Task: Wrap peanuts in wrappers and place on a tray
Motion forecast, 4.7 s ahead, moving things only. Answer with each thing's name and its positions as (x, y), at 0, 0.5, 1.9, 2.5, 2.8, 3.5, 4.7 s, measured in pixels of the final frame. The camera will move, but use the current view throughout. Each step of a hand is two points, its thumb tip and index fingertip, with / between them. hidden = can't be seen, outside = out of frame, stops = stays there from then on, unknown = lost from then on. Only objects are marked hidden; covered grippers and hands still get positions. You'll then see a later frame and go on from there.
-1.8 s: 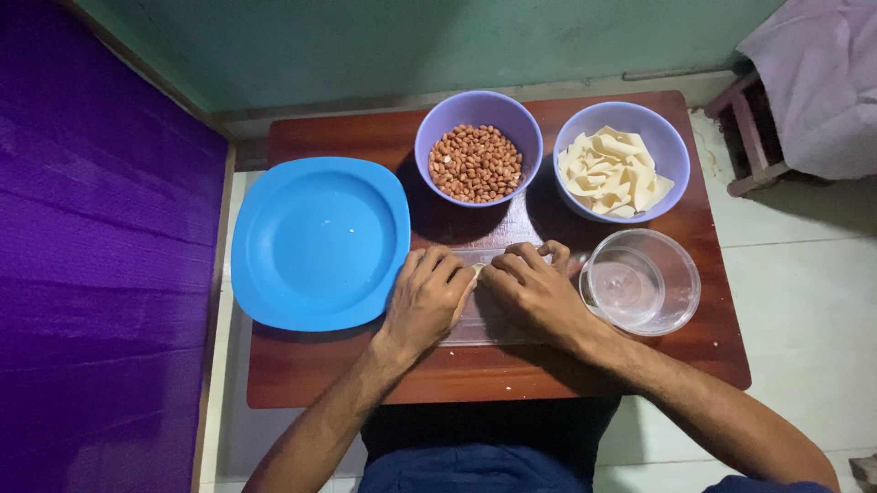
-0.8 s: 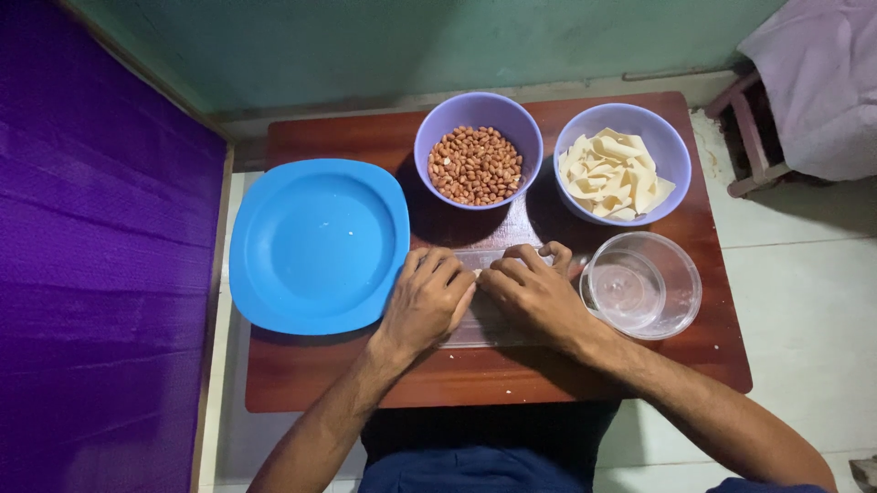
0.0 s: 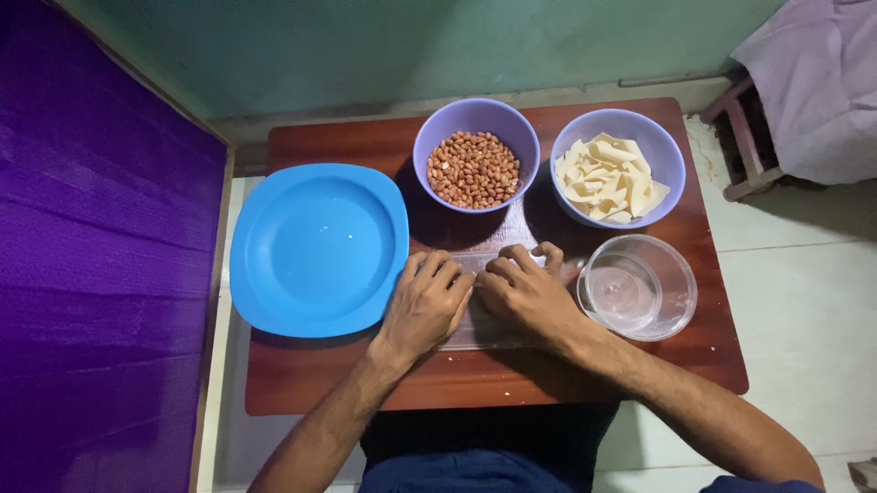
rolled pale dough wrapper: (476, 265) (476, 256) (455, 236) (448, 240) (448, 241) (449, 245) (448, 249)
left hand: (471, 286)/(469, 282) (475, 264)/(452, 269) (466, 247)/(471, 240) (462, 250)/(467, 243) (460, 251)/(466, 244) (453, 255)/(464, 245) (446, 251)/(458, 244)
right hand: (485, 289)/(486, 284) (495, 268)/(492, 263) (473, 271)/(473, 248) (462, 284)/(464, 259) (462, 288)/(464, 261) (461, 286)/(468, 260) (594, 305)/(622, 276)

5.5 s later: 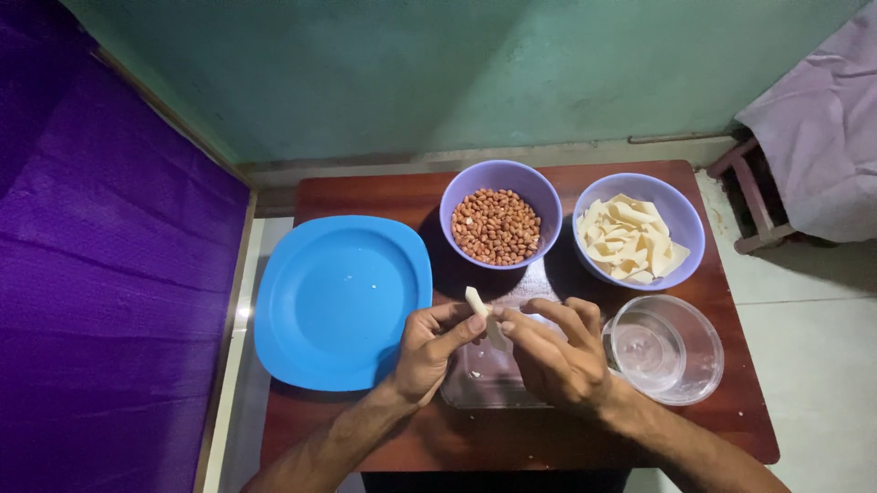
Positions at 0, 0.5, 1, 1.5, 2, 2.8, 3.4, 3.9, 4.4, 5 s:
rolled pale dough wrapper: (484, 315) (482, 313) (478, 309) (478, 310) (478, 309) (469, 302) (470, 303) (473, 305) (482, 317) (496, 330)
left hand: (483, 320)/(492, 313) (483, 319)/(492, 318) (482, 317)/(492, 310) (476, 311)/(485, 304) (475, 311)/(483, 300) (478, 317)/(474, 306) (480, 319)/(477, 307) (480, 317)/(479, 303) (486, 326)/(483, 310) (496, 337)/(489, 323)
right hand: (520, 335)/(511, 324) (524, 341)/(511, 326) (519, 332)/(506, 325) (514, 318)/(507, 294) (506, 320)/(488, 297) (499, 320)/(486, 300) (499, 321)/(487, 303) (502, 330)/(491, 304) (497, 333)/(497, 309) (501, 340)/(499, 317)

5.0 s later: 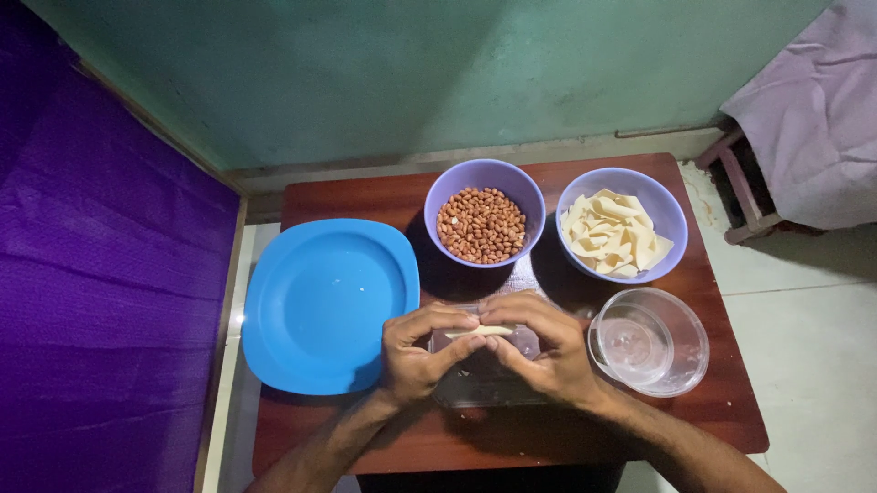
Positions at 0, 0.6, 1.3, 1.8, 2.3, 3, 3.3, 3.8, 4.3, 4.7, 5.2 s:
rolled pale dough wrapper: (481, 331) (491, 330) (490, 329) (489, 328) (489, 328) (490, 311) (488, 314) (480, 312) (459, 330) (391, 316) (332, 256)
left hand: (481, 339)/(474, 325) (485, 338)/(476, 324) (485, 336)/(478, 326) (487, 335)/(482, 324) (487, 336)/(479, 327) (473, 326)/(463, 303) (476, 329)/(471, 313) (471, 325)/(466, 310) (450, 337)/(443, 327) (372, 323)/(374, 312) (317, 268)/(317, 260)
right hand: (487, 341)/(484, 319) (490, 339)/(486, 318) (491, 337)/(485, 322) (492, 336)/(491, 300) (492, 334)/(490, 307) (497, 314)/(492, 302) (494, 316)/(490, 304) (485, 325)/(484, 303) (465, 343)/(458, 329) (406, 327)/(397, 315) (349, 256)/(347, 253)

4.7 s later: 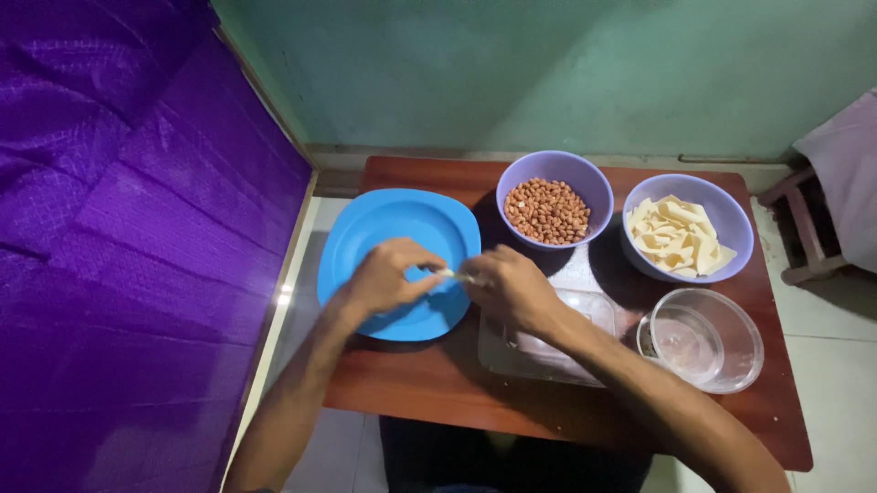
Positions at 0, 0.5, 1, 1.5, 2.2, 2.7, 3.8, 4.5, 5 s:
rolled pale dough wrapper: (458, 277) (405, 222) (407, 218) (406, 216) (404, 217) (414, 217) (426, 213) stops
flat pale dough wrapper: hidden hidden hidden hidden hidden hidden hidden (676, 186) (658, 197)
left hand: (443, 277)/(447, 266) (393, 228)/(394, 221) (390, 226)/(392, 215) (390, 221)/(393, 215) (391, 222)/(392, 214) (410, 218)/(408, 208) (566, 229)/(575, 195) (636, 189)/(640, 171) (653, 208)/(648, 153)
right hand: (471, 289)/(464, 276) (420, 224)/(419, 221) (425, 221)/(426, 215) (427, 221)/(428, 214) (423, 220)/(426, 215) (432, 246)/(430, 235) (719, 227)/(698, 202) (694, 198)/(675, 170) (681, 205)/(685, 132)

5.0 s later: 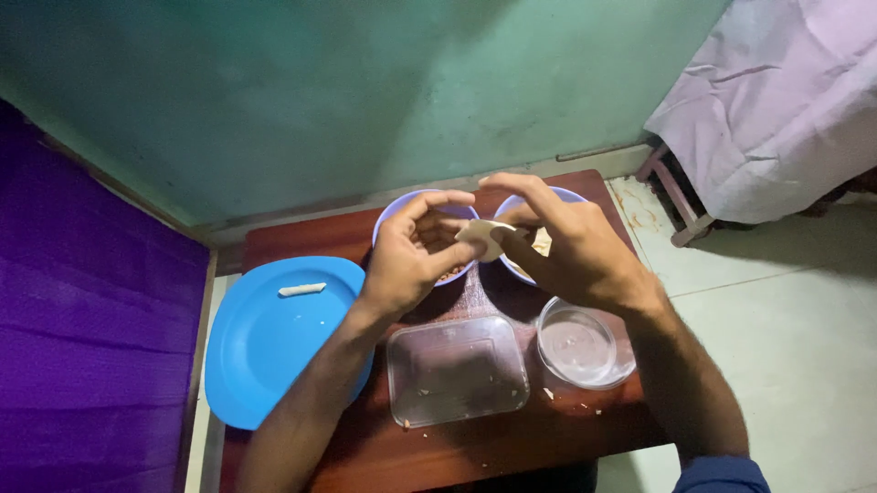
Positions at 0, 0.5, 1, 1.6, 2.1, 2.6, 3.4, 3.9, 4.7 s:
flat pale dough wrapper: (484, 237) (460, 279) (451, 299) (451, 279) (443, 252) (447, 257) (453, 274) (442, 272) (451, 279)
left hand: (484, 246)/(470, 194) (445, 272)/(442, 273) (436, 281)/(443, 275) (436, 272)/(443, 263) (431, 254)/(430, 239) (447, 267)/(437, 241) (437, 263)/(440, 260) (424, 252)/(426, 271) (437, 268)/(437, 268)
right hand: (504, 240)/(479, 178) (460, 297)/(438, 224) (456, 311)/(427, 236) (461, 262)/(450, 251) (458, 260)/(446, 256) (456, 261)/(456, 263) (470, 255)/(452, 258) (458, 279)/(445, 264) (458, 278)/(448, 263)

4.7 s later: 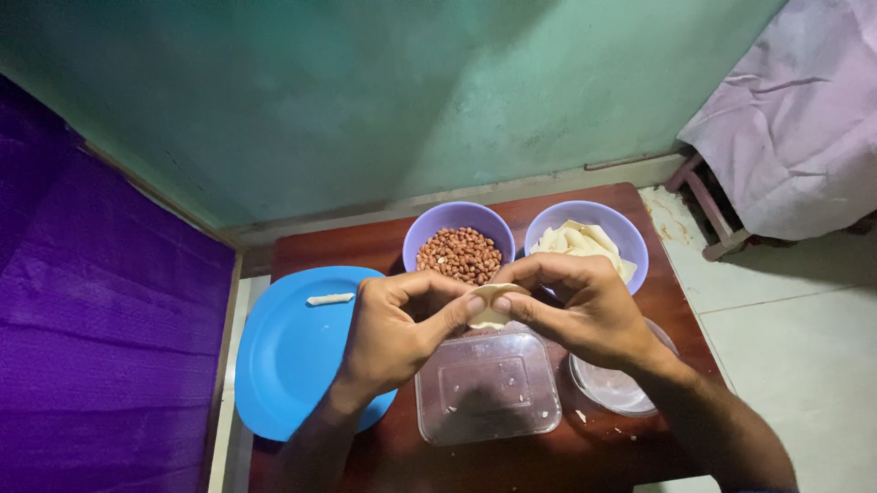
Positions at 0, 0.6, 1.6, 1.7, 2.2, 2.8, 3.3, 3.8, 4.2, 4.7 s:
flat pale dough wrapper: (493, 304) (488, 305) (506, 307) (510, 313) (499, 305) (504, 311) (497, 294) (496, 288) (482, 288) (493, 293)
left hand: (481, 293)/(481, 293) (474, 298)/(482, 285) (482, 311)/(480, 300) (482, 309)/(480, 301) (465, 306)/(484, 287) (483, 301)/(484, 295) (477, 293)/(478, 288) (468, 308)/(486, 288) (473, 296)/(471, 252) (481, 299)/(465, 250)
right hand: (500, 302)/(489, 286) (496, 301)/(485, 281) (518, 301)/(507, 280) (513, 311)/(500, 285) (513, 299)/(492, 287) (494, 329)/(482, 284) (501, 313)/(495, 263) (525, 282)/(507, 293) (538, 267)/(536, 231) (498, 314)/(500, 290)

